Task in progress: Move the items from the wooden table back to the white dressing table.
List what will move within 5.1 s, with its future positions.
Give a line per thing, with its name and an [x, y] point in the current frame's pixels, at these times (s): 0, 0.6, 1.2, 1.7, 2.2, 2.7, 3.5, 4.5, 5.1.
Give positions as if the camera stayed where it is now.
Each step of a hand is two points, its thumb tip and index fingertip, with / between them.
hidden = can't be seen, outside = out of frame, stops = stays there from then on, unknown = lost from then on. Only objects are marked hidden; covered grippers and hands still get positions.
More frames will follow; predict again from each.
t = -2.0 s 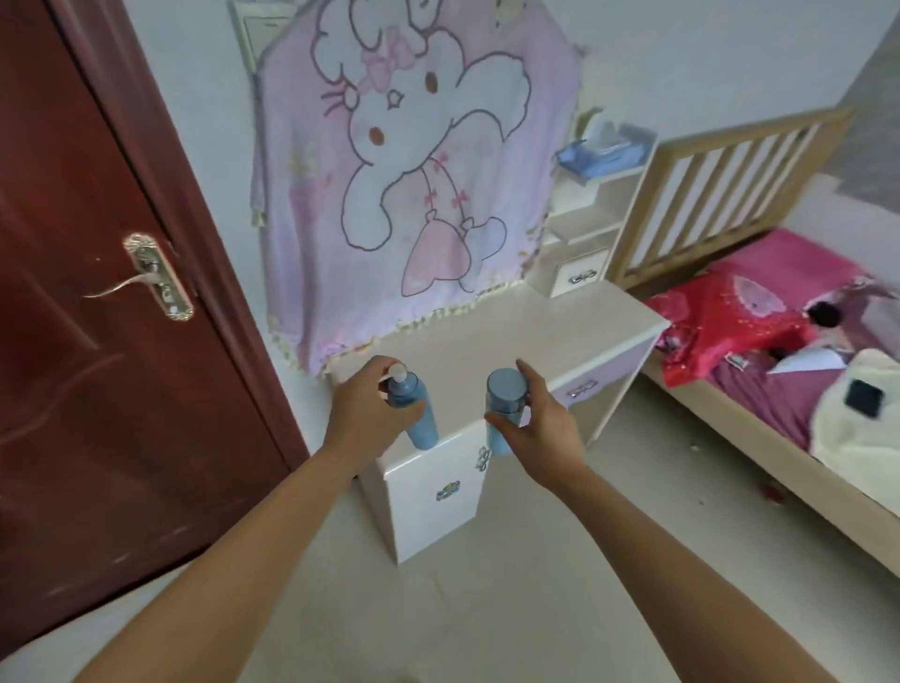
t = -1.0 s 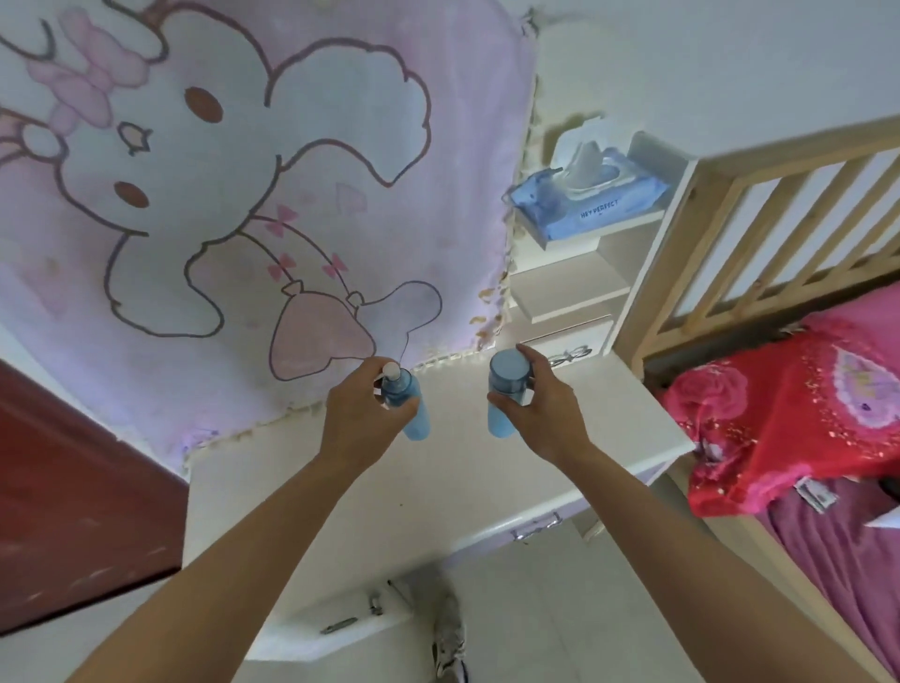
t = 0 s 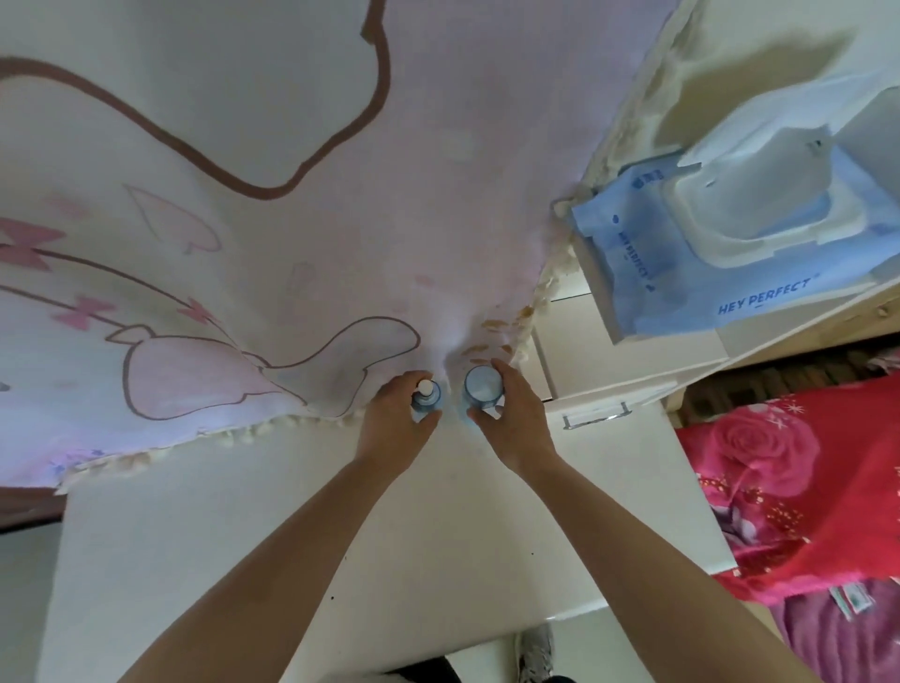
left hand: [438, 416]/[428, 380] outside/[69, 656] unknown
right hand: [470, 411]/[489, 363] [374, 513]/[370, 433] unknown

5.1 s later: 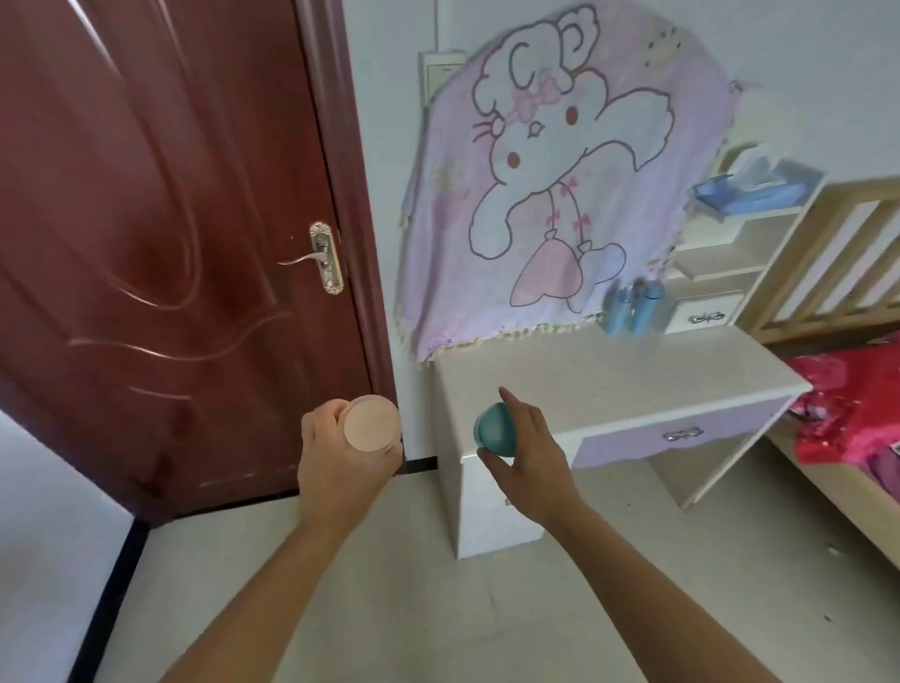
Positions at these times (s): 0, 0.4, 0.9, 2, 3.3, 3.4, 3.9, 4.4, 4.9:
round pink powder jar: [371, 425] [518, 339] [584, 283] [572, 330] hidden hidden hidden hidden hidden
teal jar: [496, 430] [600, 362] [648, 297] [593, 324] hidden hidden hidden hidden hidden
left hand: [402, 446]/[354, 410] [537, 357]/[509, 321] [597, 297]/[578, 269] [581, 337]/[563, 319] [363, 531]/[308, 545] outside outside unknown
right hand: [482, 450]/[504, 390] [587, 373]/[613, 330] [635, 306]/[658, 274] [592, 332]/[595, 311] [397, 379]/[374, 376] [345, 459]/[312, 460] outside outside unknown

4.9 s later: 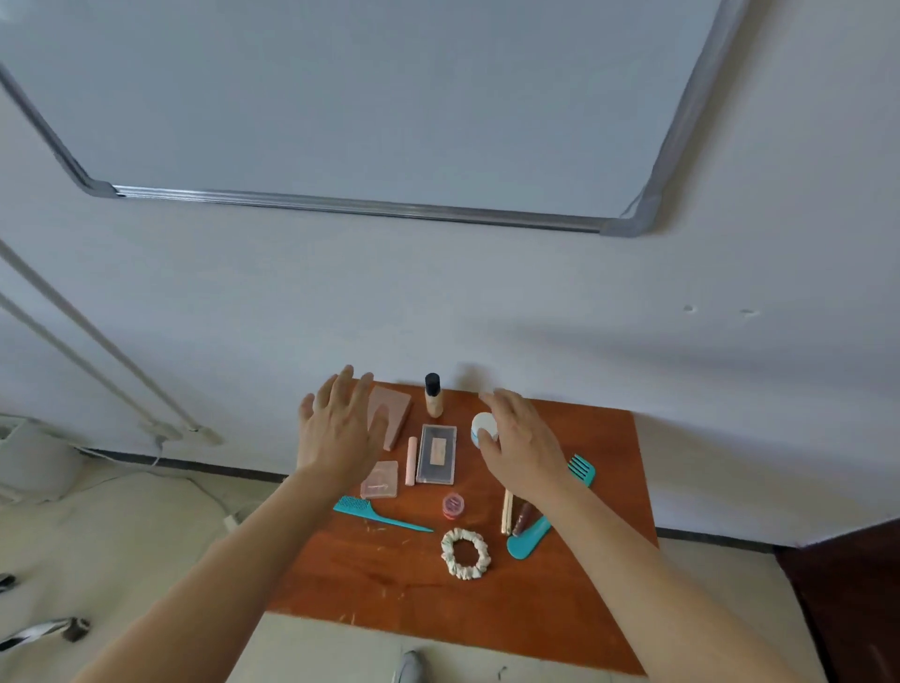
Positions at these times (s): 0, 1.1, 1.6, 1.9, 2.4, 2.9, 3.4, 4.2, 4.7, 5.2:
pinkish-brown rectangular palette: [390, 414] [365, 385] [518, 286] [883, 369] hidden hidden hidden hidden hidden hidden
dark gray rectangular compact: [437, 453] [446, 428] [613, 360] outside hidden hidden hidden hidden hidden hidden
left hand: [383, 407]/[367, 375] [380, 415]/[361, 383] [521, 342]/[512, 286] [852, 458]/[860, 361] unknown
right hand: [479, 427]/[483, 391] [435, 462]/[443, 404] [574, 385]/[622, 330] outside unknown

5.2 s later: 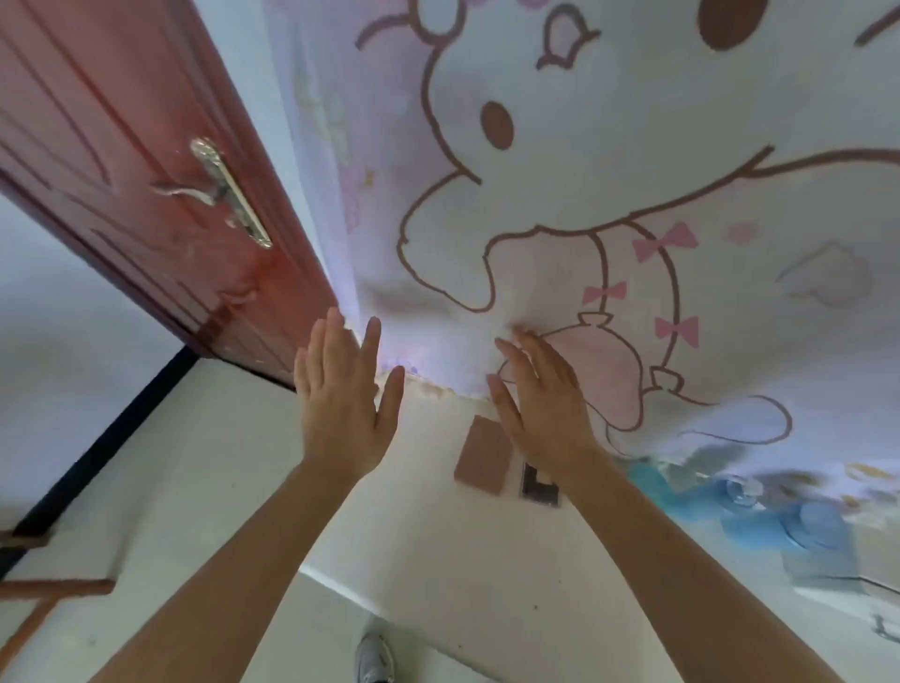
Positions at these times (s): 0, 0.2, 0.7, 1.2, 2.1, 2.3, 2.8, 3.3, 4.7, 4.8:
left hand: [396, 369]/[374, 325] [119, 345]/[47, 287] unknown
right hand: [495, 376]/[501, 343] [297, 306]/[302, 251] outside outside outside outside outside outside outside outside

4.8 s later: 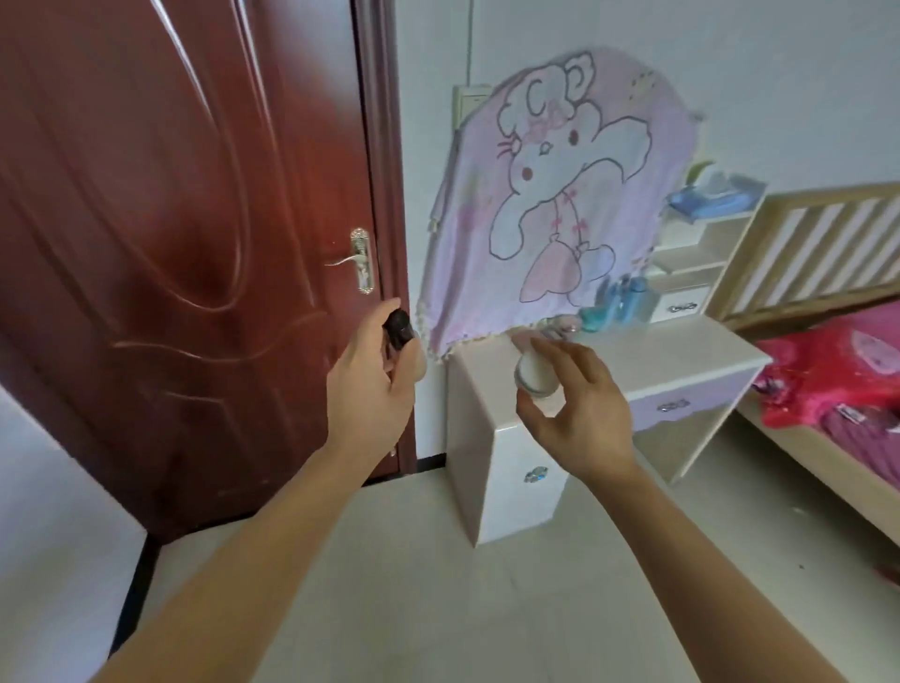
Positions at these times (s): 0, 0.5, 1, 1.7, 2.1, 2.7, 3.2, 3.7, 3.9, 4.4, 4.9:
foundation bottle with black cap: [405, 341] [580, 300] [670, 256] [653, 268] [637, 298] [628, 316] stops
small white jar: [537, 373] [676, 341] [758, 286] [698, 284] [666, 314] [646, 326] stops
left hand: [408, 343]/[399, 303] [587, 296]/[584, 273] [676, 250]/[676, 237] [660, 262]/[660, 250] [643, 293]/[643, 286] [634, 312]/[629, 306] [612, 259]/[603, 256] [592, 273]/[568, 262] [603, 314]/[575, 307] outside outside
right hand: [525, 393]/[539, 341] [664, 352]/[679, 316] [744, 292]/[763, 267] [699, 286]/[700, 271] [668, 314]/[665, 301] [653, 328]/[647, 316] [655, 267]/[651, 268] [591, 267]/[577, 249] [566, 286]/[544, 264] [470, 515]/[409, 469] outside

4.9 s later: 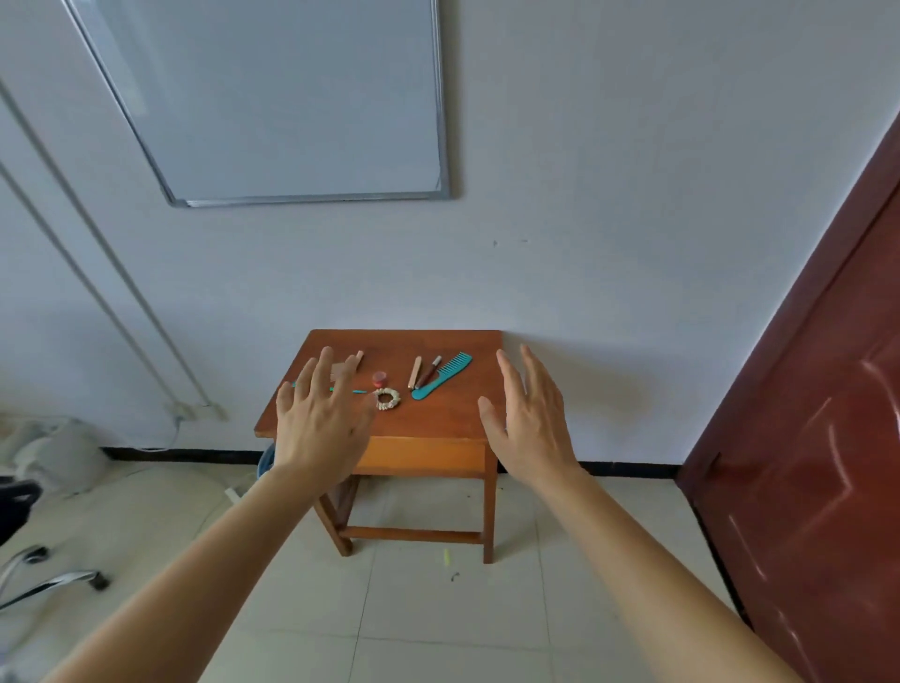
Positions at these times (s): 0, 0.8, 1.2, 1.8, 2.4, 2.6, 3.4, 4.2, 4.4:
small round red makeup pot: [380, 379] [380, 379] [380, 379] [380, 379] [395, 245] [432, 252] outside hidden hidden
dark red lip pencil with silver cap: [429, 372] [429, 372] [429, 372] [426, 361] [464, 252] [496, 270] outside hidden hidden
left hand: [370, 396]/[351, 356] [357, 330]/[348, 314] [375, 360]/[377, 347] [383, 374]/[379, 367] [396, 248]/[393, 235] [429, 258]/[430, 241] outside unknown
right hand: [484, 394]/[505, 349] [433, 326]/[439, 293] [435, 354]/[445, 335] [420, 361]/[422, 352] [454, 261]/[459, 243] [481, 276]/[491, 259] outside unknown

